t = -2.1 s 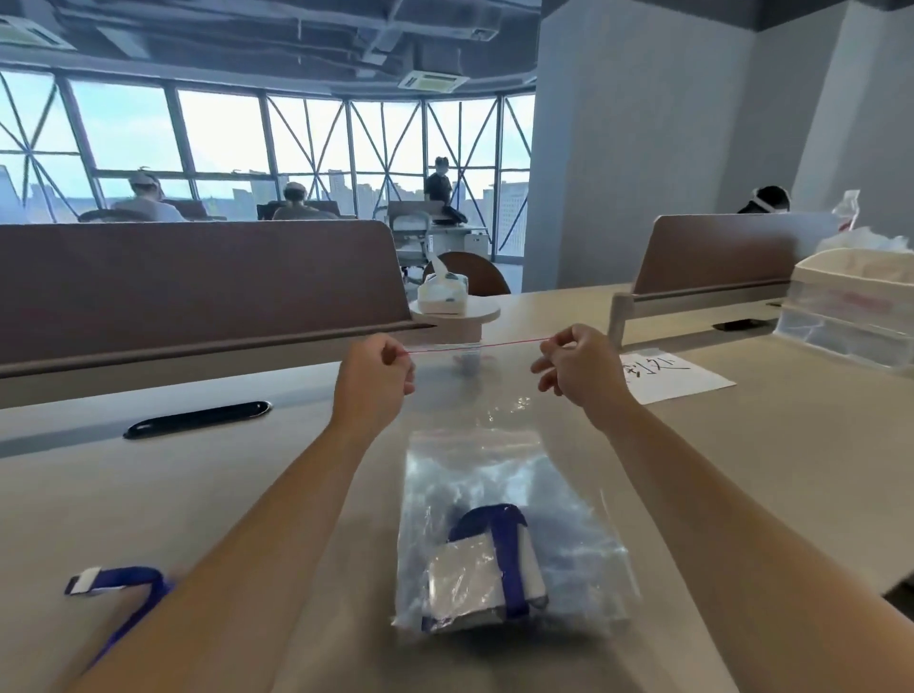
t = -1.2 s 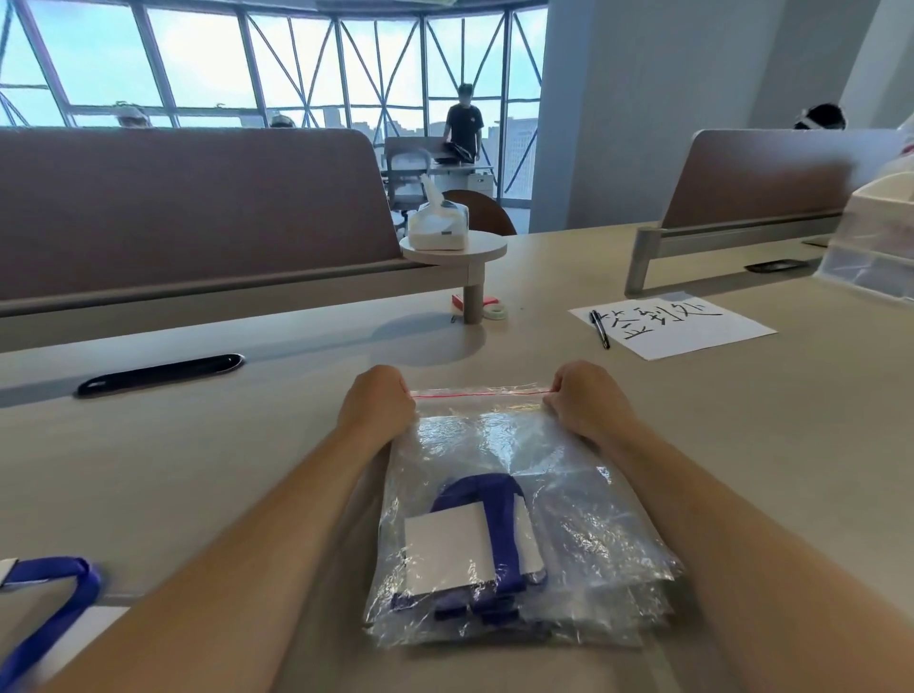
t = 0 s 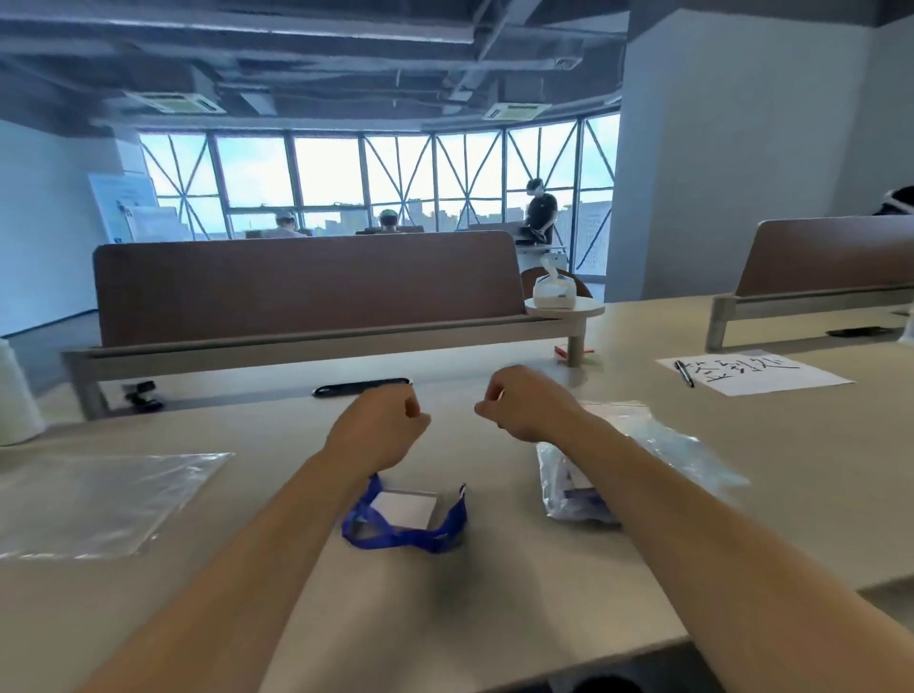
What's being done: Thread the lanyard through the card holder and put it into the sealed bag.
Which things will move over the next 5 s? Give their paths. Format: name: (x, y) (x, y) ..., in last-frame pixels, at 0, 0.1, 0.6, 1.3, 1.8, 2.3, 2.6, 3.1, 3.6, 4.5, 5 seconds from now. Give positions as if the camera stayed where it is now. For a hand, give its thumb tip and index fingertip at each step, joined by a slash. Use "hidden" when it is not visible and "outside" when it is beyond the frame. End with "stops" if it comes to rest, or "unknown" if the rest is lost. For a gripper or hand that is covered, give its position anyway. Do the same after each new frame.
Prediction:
clear card holder with white card: (404, 510) (404, 510) (396, 508) (406, 441) (401, 441) (370, 444) (355, 418) (319, 424) (319, 443) (266, 403) (266, 400)
blue lanyard: (404, 534) (404, 534) (404, 534) (404, 534) (404, 534) (386, 528) (358, 479) (345, 468) (345, 475) (313, 482) (321, 468)
left hand: (426, 410)/(415, 422) (400, 422)/(390, 435) (363, 483)/(376, 486) (365, 447)/(363, 444) (368, 431)/(360, 430) (344, 441)/(345, 426) (329, 415)/(331, 406) (302, 413)/(310, 406) (291, 422)/(302, 418) (245, 411)/(248, 411) (249, 411)/(250, 411)
right hand: (475, 402)/(489, 410) (436, 441)/(447, 439) (396, 520)/(428, 496) (428, 419)/(422, 417) (429, 430)/(427, 417) (446, 507)/(442, 502) (387, 417)/(384, 419) (319, 393)/(312, 394) (295, 404)/(293, 402) (251, 427)/(272, 435) (279, 425)/(280, 422)

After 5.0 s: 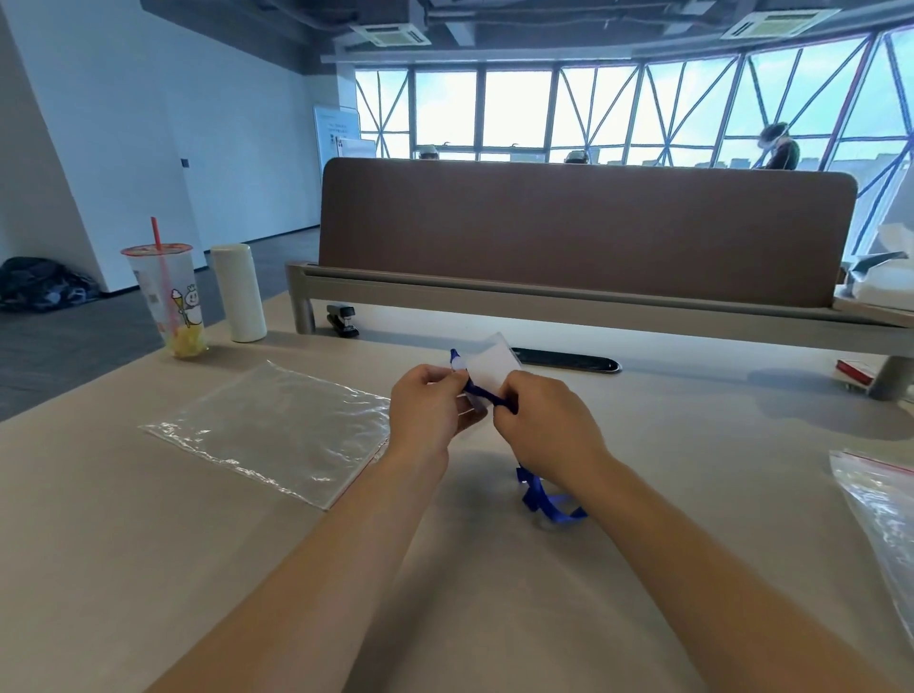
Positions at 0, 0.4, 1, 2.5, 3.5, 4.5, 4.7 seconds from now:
clear card holder with white card: (488, 367) (474, 360) (539, 431) (496, 354) (515, 446) (519, 449) (512, 446)
blue lanyard: (531, 464) (538, 445) (517, 453) (480, 399) (491, 433) (493, 431) (485, 426)
left hand: (464, 375)/(465, 374) (441, 369)/(442, 365) (502, 393)/(500, 385) (458, 353)/(464, 350) (492, 382)/(480, 387) (499, 391)/(473, 401) (484, 384)/(463, 384)
right hand: (495, 400)/(494, 395) (493, 387)/(483, 403) (536, 401)/(524, 403) (509, 437)/(518, 457) (505, 403)/(492, 397) (499, 407)/(484, 374) (491, 399)/(490, 372)

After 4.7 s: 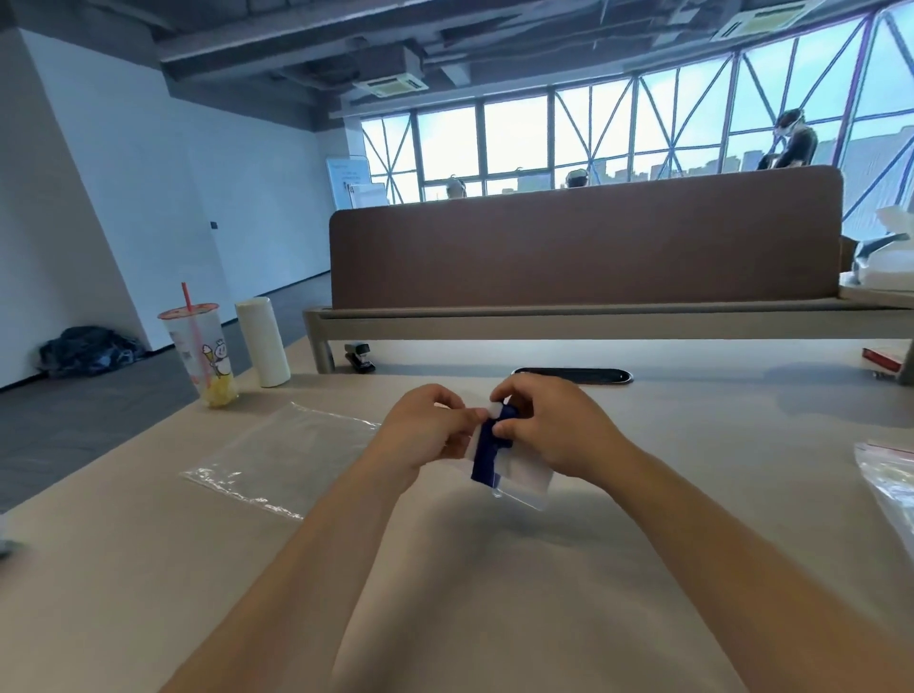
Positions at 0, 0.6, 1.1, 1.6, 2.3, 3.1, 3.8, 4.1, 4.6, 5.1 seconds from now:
clear card holder with white card: (517, 464) (515, 459) (538, 462) (533, 462) (508, 460) (478, 449) (472, 486) (476, 493) (482, 474) (467, 427)
blue lanyard: (490, 447) (490, 440) (515, 444) (509, 447) (483, 441) (465, 443) (465, 468) (476, 476) (483, 464) (466, 425)
clear zip bag with red seal line: (290, 457) (358, 440) (386, 436) (390, 442) (383, 439) (384, 445) (414, 462) (431, 465) (455, 449) (442, 397)
left hand: (485, 407)/(466, 409) (435, 487)/(437, 443) (452, 467)/(454, 471) (443, 449)/(440, 456) (467, 426)/(466, 432) (437, 400)/(439, 413) (440, 420)/(440, 428) (426, 491)/(417, 468) (405, 445)/(421, 448) (432, 379)/(407, 363)
right hand: (492, 421)/(489, 395) (493, 417)/(494, 394) (513, 423)/(514, 398) (506, 420)/(503, 397) (482, 414)/(497, 391) (499, 406)/(480, 406) (513, 419)/(510, 429) (543, 439)/(530, 444) (548, 428)/(528, 433) (527, 334)/(559, 371)

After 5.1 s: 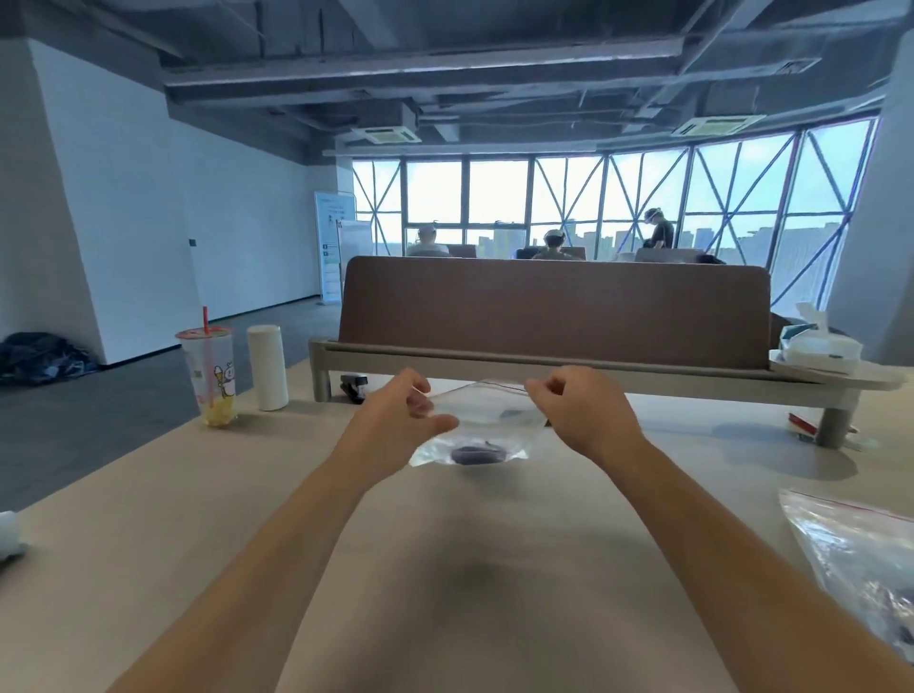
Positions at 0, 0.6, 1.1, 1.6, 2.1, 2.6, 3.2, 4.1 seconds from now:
clear card holder with white card: (480, 454) (469, 493) (475, 498) (469, 499) (473, 501) (481, 525) (492, 562) (545, 610)
blue lanyard: (478, 453) (466, 483) (466, 485) (459, 485) (465, 484) (472, 507) (483, 544) (542, 597)
clear zip bag with red seal line: (478, 426) (466, 472) (466, 481) (461, 487) (463, 484) (477, 488) (495, 549) (531, 571)
left hand: (453, 413)/(431, 397) (420, 448)/(435, 447) (440, 441)/(444, 444) (440, 440)/(443, 451) (428, 444)/(425, 428) (457, 478)/(458, 487) (438, 559)/(421, 579) (430, 537)/(446, 541)
right hand: (533, 381)/(557, 413) (497, 449)/(500, 421) (465, 443)/(467, 443) (453, 445)/(451, 452) (491, 455)/(492, 464) (491, 481)/(499, 491) (584, 540)/(583, 549) (646, 518)/(632, 531)

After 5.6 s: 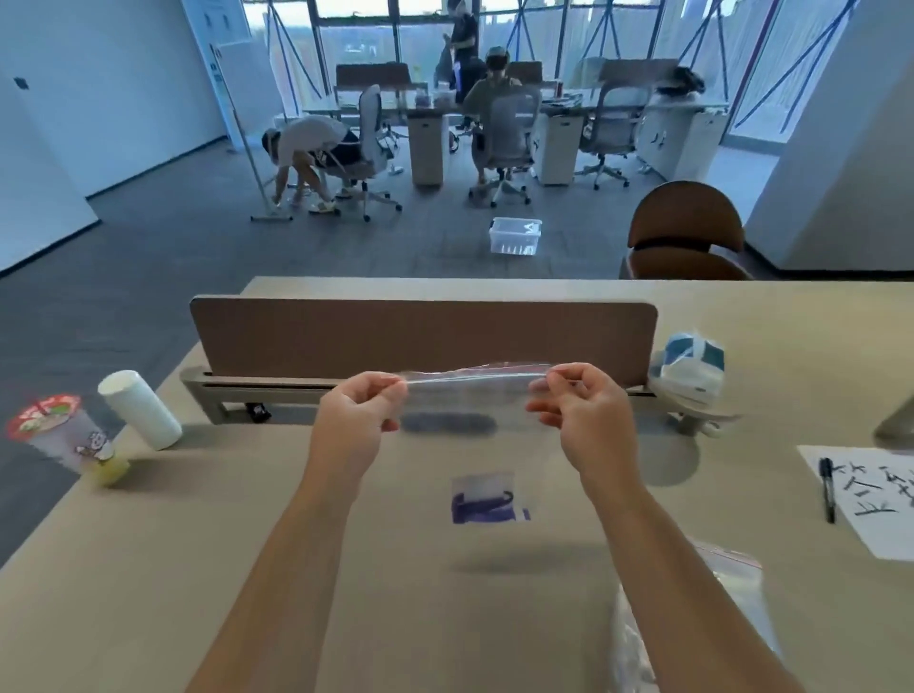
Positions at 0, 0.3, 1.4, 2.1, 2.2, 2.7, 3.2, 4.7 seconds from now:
clear zip bag with packed blue lanyard badge: (714, 614) (714, 614) (714, 614) (714, 614) (714, 614) (714, 614) (714, 614) (712, 668)
stack of clear zip bags with badges: (714, 626) (714, 626) (714, 626) (714, 626) (714, 626) (714, 626) (714, 626) (715, 679)
clear card holder with white card: (483, 496) (655, 542) outside outside outside outside outside outside
blue lanyard: (483, 509) (662, 560) outside outside outside outside outside outside
clear zip bag with red seal line: (474, 450) (626, 486) outside (717, 669) (711, 668) (699, 675) (701, 677) (723, 665)
left hand: (399, 383)/(406, 387) (531, 416)/(537, 421) (678, 570)/(685, 584) (648, 521)/(658, 533) (647, 524)/(656, 530) (631, 527)/(638, 531) (633, 533)/(628, 507) (662, 532)/(650, 527)
right hand: (553, 371)/(545, 376) (736, 411)/(720, 418) outside (791, 566)/(781, 567) (783, 570)/(774, 574) (763, 577)/(760, 583) (756, 579)/(763, 561) (771, 570)/(795, 583)

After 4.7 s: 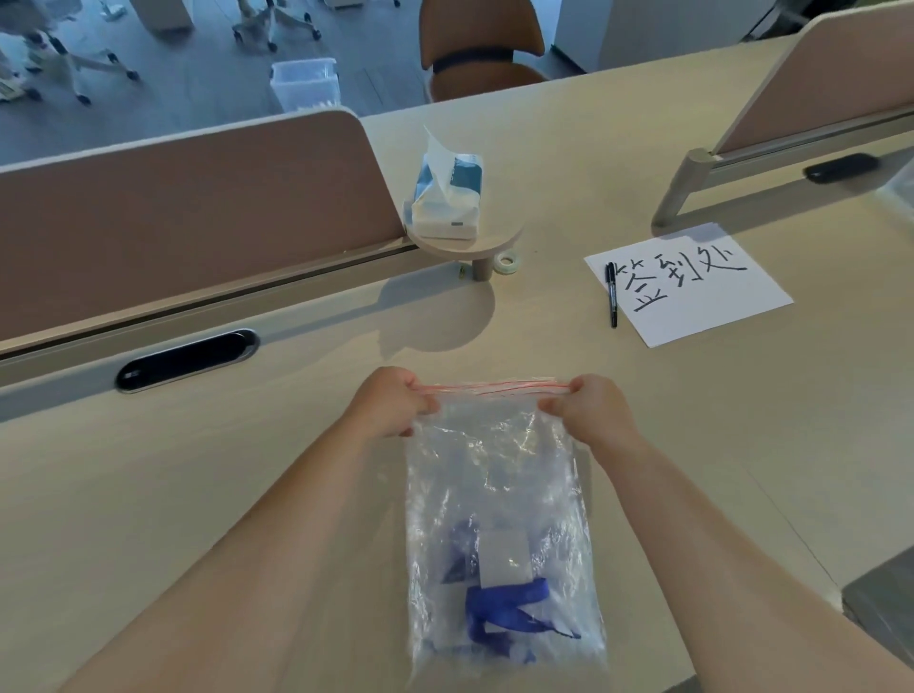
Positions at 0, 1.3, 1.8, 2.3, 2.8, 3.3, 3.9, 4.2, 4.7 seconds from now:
clear zip bag with packed blue lanyard badge: (497, 522) (887, 542) outside outside outside outside outside (846, 387) (789, 386)
stack of clear zip bags with badges: (500, 532) (854, 536) outside outside outside outside outside (846, 394) (791, 392)
clear card holder with white card: (506, 566) (850, 672) outside outside outside outside outside (863, 421) (800, 414)
blue lanyard: (504, 607) outside outside outside outside outside outside (893, 451) (829, 442)
clear zip bag with red seal line: (503, 517) outside hidden outside outside outside outside (864, 376) (801, 376)
left hand: (434, 406)/(422, 405) (758, 318)/(739, 302) outside outside outside outside (873, 318)/(877, 314) (763, 300)/(750, 305) (706, 303)/(696, 307)
right hand: (543, 403)/(561, 410) outside outside outside outside outside outside (852, 276)/(870, 279) (786, 284)/(796, 292)

